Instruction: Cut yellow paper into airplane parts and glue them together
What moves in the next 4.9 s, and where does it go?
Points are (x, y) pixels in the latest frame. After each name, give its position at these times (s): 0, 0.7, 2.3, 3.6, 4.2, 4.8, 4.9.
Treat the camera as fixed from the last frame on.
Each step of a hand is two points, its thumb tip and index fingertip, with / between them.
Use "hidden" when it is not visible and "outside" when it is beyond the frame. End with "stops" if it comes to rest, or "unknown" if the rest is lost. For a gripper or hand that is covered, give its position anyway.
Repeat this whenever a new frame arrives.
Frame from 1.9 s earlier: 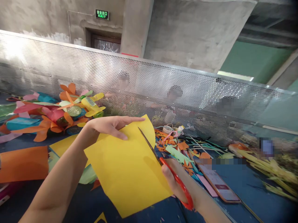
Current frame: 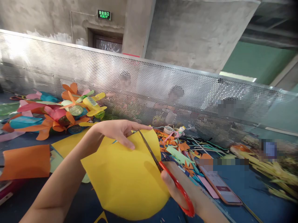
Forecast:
large yellow paper sheet: (127, 175) (126, 175) (111, 174) (93, 146) stops
red-handled scissors: (163, 168) (160, 166) (159, 153) hidden (175, 143) (175, 146) (173, 148)
yellow paper strip: hidden hidden (142, 161) (152, 182) (149, 182) (149, 186) (149, 187)
left hand: (133, 150)/(152, 128) (133, 148)/(151, 127) (126, 144)/(139, 134) (143, 162)/(142, 156) (151, 220)/(156, 197) (154, 213)/(153, 203) outside/(152, 202)
right hand: (158, 171)/(143, 168) (157, 169)/(148, 176) (147, 164)/(154, 161) unknown

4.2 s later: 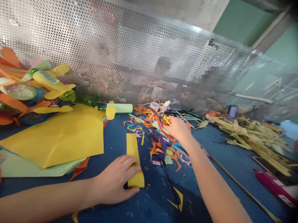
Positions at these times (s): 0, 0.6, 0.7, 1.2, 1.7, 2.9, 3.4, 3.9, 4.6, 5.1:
red-handled scissors: (160, 118) (161, 121) (157, 124) stops
yellow paper strip: (134, 160) (134, 164) (134, 164) (134, 163) (134, 164) (134, 163) (134, 162) (133, 164) (135, 186) (134, 186)
light blue pen: hidden hidden hidden hidden hidden (167, 116) (156, 115) (144, 125) (141, 143) (138, 145)
left hand: (137, 192)/(142, 171) (139, 187)/(139, 177) (140, 195)/(138, 176) (140, 194)/(139, 176) (140, 193)/(139, 176) (139, 194)/(139, 174) (140, 191)/(142, 174) (140, 192)/(145, 177) (140, 208)/(140, 176) (140, 204)/(140, 170)
right hand: (162, 124)/(165, 124) (162, 123)/(163, 123) (160, 123)/(161, 122) (157, 124)/(158, 122) (173, 122)/(174, 120) (169, 115)/(167, 112) (163, 112)/(161, 115) (150, 120)/(150, 125) (133, 138)/(138, 142) (130, 142)/(136, 146)

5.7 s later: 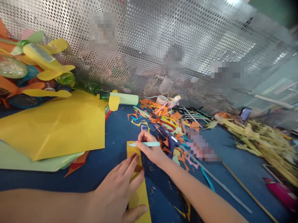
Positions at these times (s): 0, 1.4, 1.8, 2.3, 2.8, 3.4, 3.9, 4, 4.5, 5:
yellow paper strip: (138, 183) (138, 179) (138, 173) (136, 166) (136, 168) (138, 184) stops
left hand: (145, 211)/(145, 173) (142, 201)/(144, 171) (135, 184)/(142, 168) (132, 173)/(143, 167) (136, 181)/(142, 168) (145, 206)/(145, 169) (145, 205)/(144, 170) (145, 205)/(145, 169) (146, 204)/(145, 169) (142, 204)/(144, 170)
right hand: (136, 141)/(141, 143) (139, 138)/(144, 140) (140, 135)/(141, 140) (140, 136)/(140, 140) (141, 134)/(143, 140) (137, 138)/(143, 143) (136, 140)/(142, 145) (135, 141)/(142, 146) (137, 140)/(142, 145) (138, 137)/(139, 140)

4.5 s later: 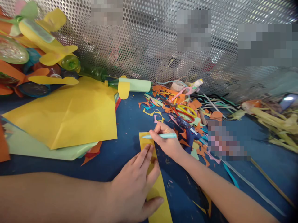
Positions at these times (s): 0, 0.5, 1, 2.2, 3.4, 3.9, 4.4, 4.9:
yellow paper strip: (154, 177) (154, 176) (154, 171) (153, 171) (153, 170) (154, 176) (153, 175) hidden
light blue pen: (160, 136) (160, 135) (195, 110) (187, 109) hidden hidden hidden hidden
pink pen: hidden hidden hidden (179, 123) (171, 118) (159, 125) (161, 139) (159, 139)
left hand: (164, 200)/(160, 163) (158, 197)/(160, 163) (154, 191)/(159, 163) (155, 191)/(159, 164) (155, 192)/(160, 164) (158, 201)/(160, 164) (162, 201)/(160, 163) unknown
right hand: (151, 131)/(157, 137) (153, 129)/(154, 132) (191, 114)/(184, 110) (192, 126)/(196, 121) (175, 120)/(174, 121) (157, 126)/(152, 121) (151, 132)/(158, 137) (149, 134)/(157, 140)

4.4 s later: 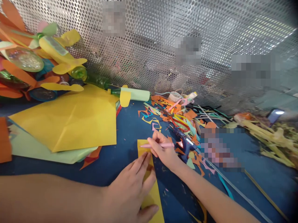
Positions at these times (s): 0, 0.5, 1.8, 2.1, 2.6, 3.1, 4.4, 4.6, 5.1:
yellow paper strip: (149, 181) hidden (149, 181) (149, 181) (149, 181) (149, 181) (158, 177) (152, 178) (151, 178)
pink pen: (158, 146) (156, 146) (163, 144) (165, 145) (166, 146) (165, 143) (168, 136) (168, 136) (170, 134)
right hand: (149, 139)/(155, 144) (147, 140)/(154, 146) (156, 136)/(163, 144) (157, 138)/(164, 145) (157, 139)/(166, 147) (157, 135)/(166, 143) (164, 129)/(167, 138) (163, 129)/(167, 138) (169, 125)/(168, 134)

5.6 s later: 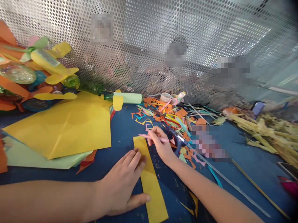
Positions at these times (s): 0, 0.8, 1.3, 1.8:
left hand: (151, 202)/(145, 164) (150, 197)/(147, 161) stops
right hand: (150, 131)/(152, 137) (144, 136)/(151, 143) (144, 134)/(151, 141) (150, 132)/(157, 139)

